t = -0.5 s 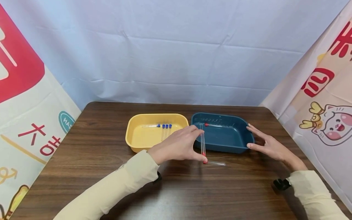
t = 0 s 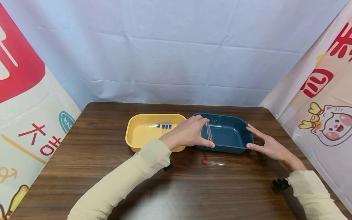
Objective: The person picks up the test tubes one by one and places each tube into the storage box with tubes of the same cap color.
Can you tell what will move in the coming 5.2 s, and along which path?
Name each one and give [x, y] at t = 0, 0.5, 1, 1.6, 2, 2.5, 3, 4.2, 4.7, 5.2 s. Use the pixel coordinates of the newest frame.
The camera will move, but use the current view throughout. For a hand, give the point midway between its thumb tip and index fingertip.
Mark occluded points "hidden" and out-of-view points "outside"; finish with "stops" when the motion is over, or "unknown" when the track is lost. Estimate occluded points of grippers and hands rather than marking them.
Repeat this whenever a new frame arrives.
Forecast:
left hand: [215, 133] [217, 127] [217, 125] [216, 128] [216, 128] [216, 127] [216, 124] [219, 142] [217, 155] [216, 161]

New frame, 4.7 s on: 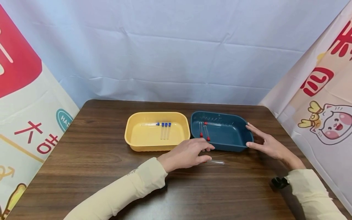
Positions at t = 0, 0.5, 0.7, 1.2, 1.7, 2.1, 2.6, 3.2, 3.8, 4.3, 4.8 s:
clear test tube with red cap: [213, 162] [213, 162] [213, 162] [213, 162] [213, 162] [213, 165] [211, 170] [207, 174] [204, 174] stops
left hand: [217, 154] [216, 160] [216, 160] [215, 160] [214, 163] [213, 167] [211, 175] [208, 180] [207, 180] [208, 175] [210, 168]

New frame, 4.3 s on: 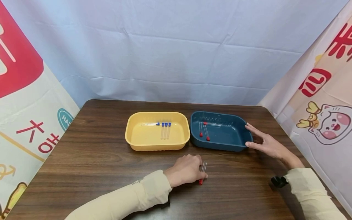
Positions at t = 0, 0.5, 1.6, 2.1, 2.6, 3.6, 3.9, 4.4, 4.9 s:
clear test tube with red cap: [203, 174] [203, 173] [203, 173] [203, 173] [203, 172] [217, 156] [219, 149] [222, 138] [223, 132]
left hand: [207, 174] [210, 168] [210, 175] [208, 175] [209, 174] [224, 158] [226, 151] [229, 140] [229, 134]

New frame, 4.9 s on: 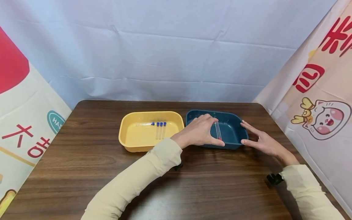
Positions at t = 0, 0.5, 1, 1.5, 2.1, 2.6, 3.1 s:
clear test tube with red cap: [218, 131] [218, 126] [215, 124] [213, 126] [212, 129] [212, 129] [208, 132]
left hand: [225, 132] [224, 127] [221, 125] [219, 126] stops

